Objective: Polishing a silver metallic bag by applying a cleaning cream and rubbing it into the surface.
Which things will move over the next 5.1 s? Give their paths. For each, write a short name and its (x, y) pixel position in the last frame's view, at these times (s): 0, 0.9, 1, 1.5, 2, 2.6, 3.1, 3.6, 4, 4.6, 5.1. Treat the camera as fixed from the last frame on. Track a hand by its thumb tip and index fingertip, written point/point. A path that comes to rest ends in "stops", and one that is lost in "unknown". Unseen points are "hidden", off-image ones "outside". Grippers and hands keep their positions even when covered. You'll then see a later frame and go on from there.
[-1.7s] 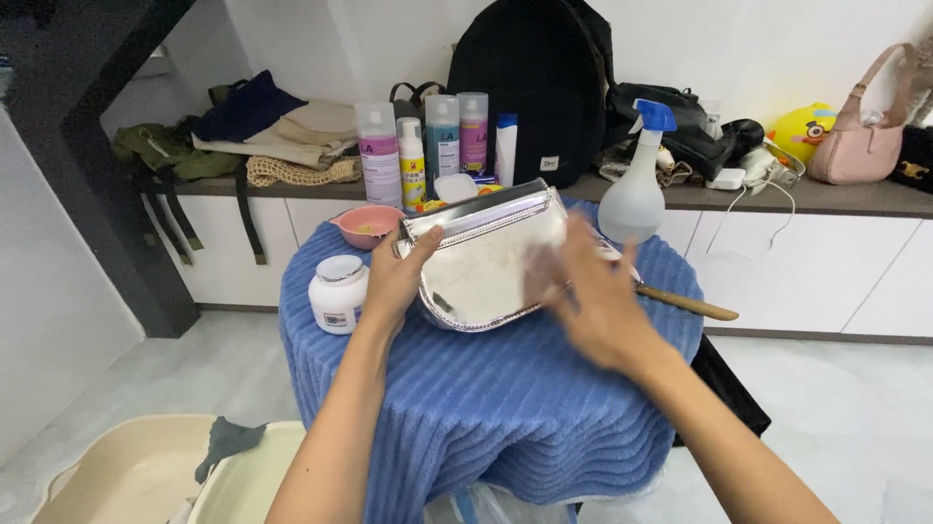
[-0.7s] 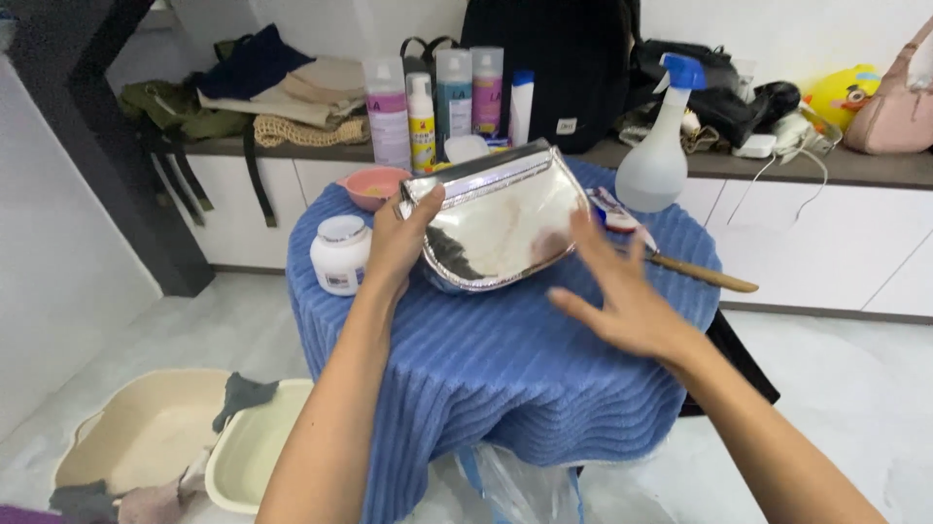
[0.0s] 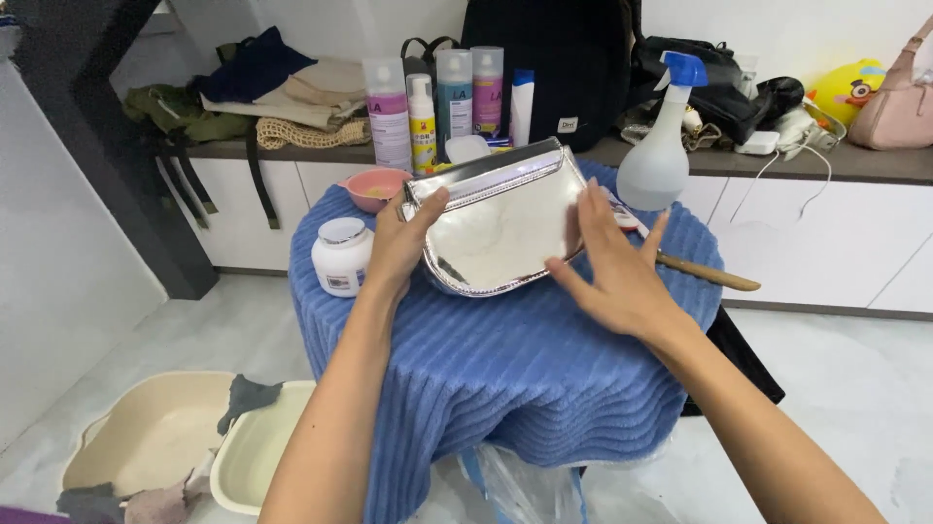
right hand: (546, 267)/(575, 193) (512, 346)/(507, 260) (531, 320)/(529, 237) (529, 302)/(558, 226) (504, 371)/(493, 271) (516, 284)/(561, 198) (475, 346)/(480, 251) (512, 241)/(572, 177) (538, 229)/(557, 169) (525, 254)/(580, 174) (504, 273)/(520, 211)

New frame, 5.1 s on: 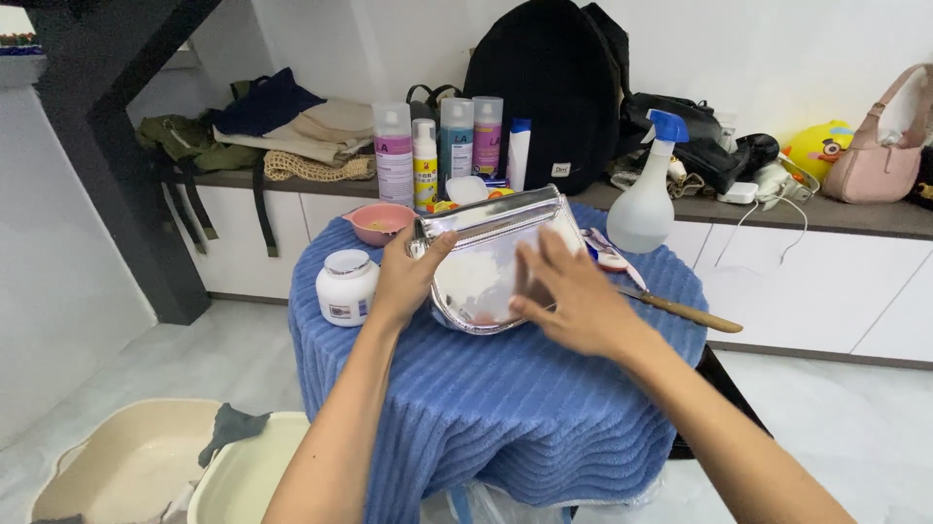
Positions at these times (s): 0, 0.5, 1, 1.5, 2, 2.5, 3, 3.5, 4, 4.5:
right hand: (503, 307)/(518, 249) (455, 333)/(488, 254) (470, 295)/(517, 241) (471, 330)/(480, 265) (473, 302)/(500, 251) (540, 261)/(559, 226) (463, 335)/(478, 261) (477, 349)/(470, 274) (520, 329)/(522, 260) (534, 311)/(559, 255)

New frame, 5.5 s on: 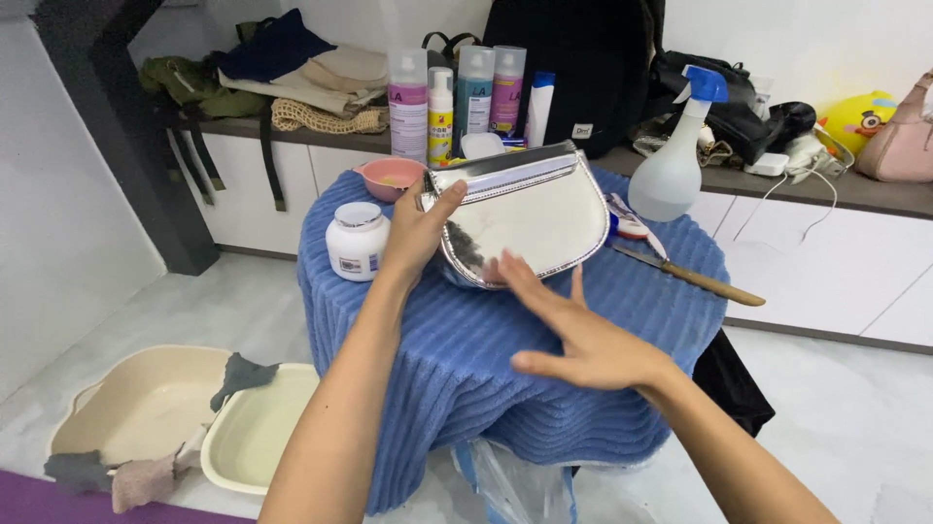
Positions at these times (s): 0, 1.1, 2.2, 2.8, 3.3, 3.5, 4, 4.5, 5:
right hand: (507, 366)/(499, 265) (566, 218)/(614, 161) (476, 270)/(536, 196) (472, 326)/(498, 234) (475, 345)/(477, 257) (549, 230)/(598, 178) (557, 224)/(588, 166) (544, 226)/(589, 170) (554, 238)/(606, 194)

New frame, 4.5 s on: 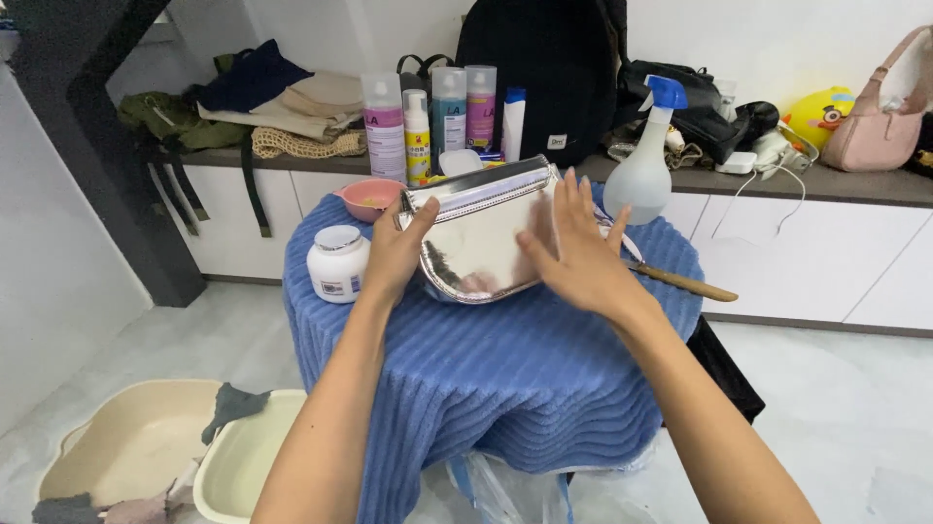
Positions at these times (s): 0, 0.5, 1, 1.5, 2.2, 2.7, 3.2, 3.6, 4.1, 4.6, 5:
white cream jar: (338, 265) (338, 265) (338, 265) (338, 265) (338, 265) (338, 265) (338, 265) (338, 265) (338, 265) (342, 261) (366, 270)
left hand: (446, 196)/(438, 195) (441, 196)/(433, 194) (446, 195)/(436, 194) (445, 189)/(420, 188) (445, 195)/(433, 186) (447, 194)/(436, 192) (449, 201)/(435, 202) (454, 210)/(437, 203) (440, 211)/(389, 159) (382, 277)/(312, 223) (386, 289)/(344, 237)
right hand: (516, 240)/(557, 182) (527, 250)/(576, 205) (514, 289)/(549, 235) (485, 299)/(532, 230) (466, 313)/(470, 243) (426, 319)/(437, 240) (446, 338)/(429, 274) (572, 249)/(576, 257) (578, 263)/(580, 250) (560, 264)/(560, 261) (519, 311)/(520, 292)

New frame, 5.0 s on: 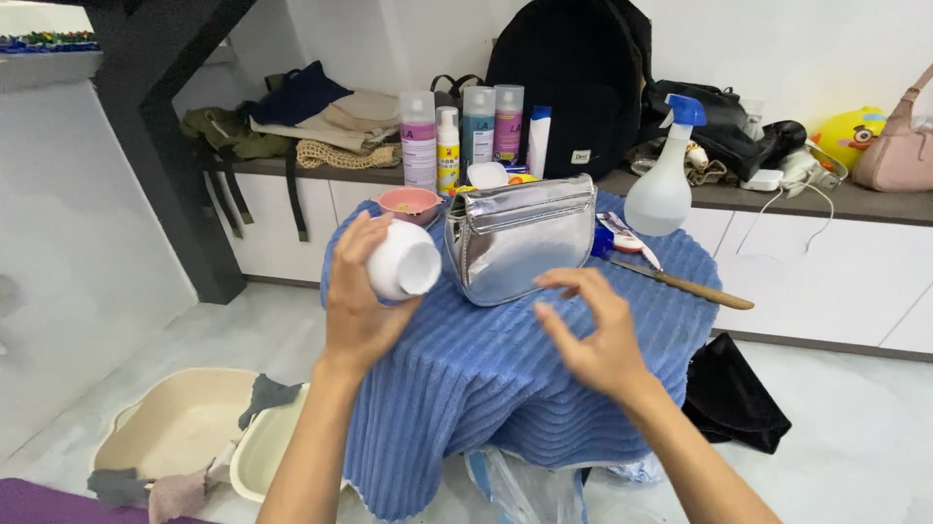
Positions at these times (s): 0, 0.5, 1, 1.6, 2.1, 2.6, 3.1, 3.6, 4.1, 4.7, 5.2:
silver metallic bag: (520, 237) (520, 237) (520, 237) (520, 237) (520, 237) (520, 237) (546, 236) (527, 227) (523, 232) (526, 231) (531, 229)
white cream jar: (404, 262) (447, 274) (456, 282) (444, 282) (385, 241) (398, 252) (391, 261) stops
left hand: (420, 281)/(387, 231) (449, 293)/(440, 263) (458, 298)/(451, 270) (467, 315)/(432, 260) (422, 259)/(357, 216) (431, 227)/(395, 189) (511, 195)/(498, 204) (465, 196)/(475, 214) (460, 194)/(469, 202) (454, 194)/(463, 202) (454, 198)/(464, 208)
right hand: (539, 304)/(540, 286) (485, 344)/(476, 300) (485, 342)/(467, 305) (525, 288)/(529, 260) (607, 255)/(617, 263) (615, 262)/(628, 267) (580, 293)/(590, 268) (508, 311)/(489, 254) (526, 335)/(510, 272) (480, 319)/(493, 247) (446, 332)/(459, 250)

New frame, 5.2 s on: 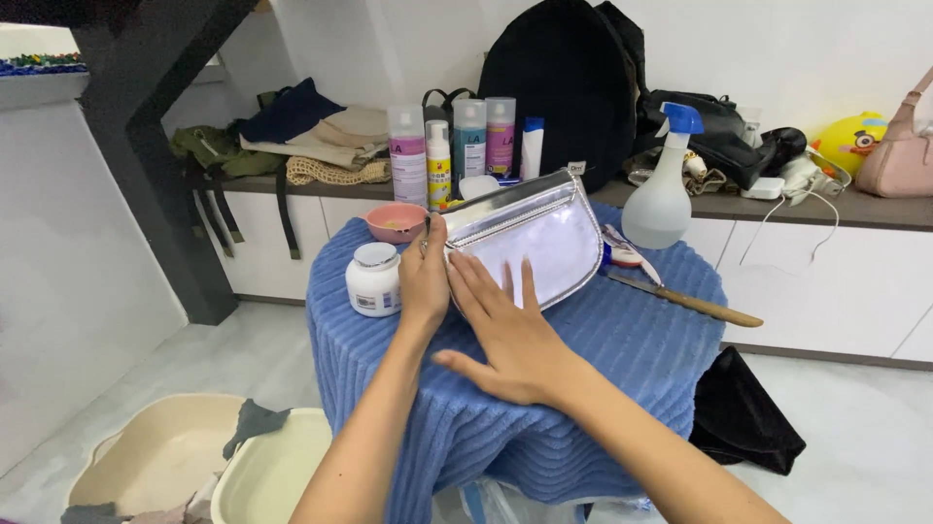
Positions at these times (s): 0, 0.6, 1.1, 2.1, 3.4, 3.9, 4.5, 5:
left hand: (439, 213)/(453, 222) (450, 212)/(462, 225) (459, 226)/(463, 232) (454, 225)/(460, 235) (416, 219)/(434, 227) (426, 213)/(437, 224) (429, 214)/(448, 223) (440, 195)/(451, 214)
right hand: (432, 358)/(446, 268) (469, 256)/(532, 230) (503, 197)/(552, 185) (415, 303)/(466, 220) (420, 356)/(452, 273) (456, 380)/(463, 300) (531, 281)/(563, 215) (502, 316)/(522, 259)

